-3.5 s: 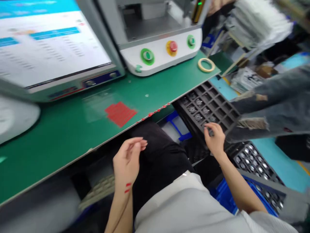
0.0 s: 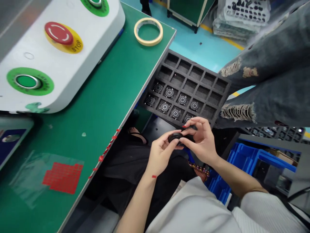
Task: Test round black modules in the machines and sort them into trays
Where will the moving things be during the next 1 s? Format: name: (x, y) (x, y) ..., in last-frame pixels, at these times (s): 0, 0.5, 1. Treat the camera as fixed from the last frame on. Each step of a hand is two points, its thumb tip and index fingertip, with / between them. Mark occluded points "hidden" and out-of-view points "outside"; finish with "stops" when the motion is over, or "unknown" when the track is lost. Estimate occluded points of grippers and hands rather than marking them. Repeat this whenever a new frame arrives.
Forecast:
round black module: (175, 138) (82, 133) (81, 130)
round black module: (194, 105) (195, 105) (159, 105)
left hand: (178, 138)/(179, 131) (88, 128)/(81, 123) (91, 123)/(82, 121)
right hand: (183, 133)/(194, 117) (194, 109)/(193, 97) (153, 110)/(156, 87)

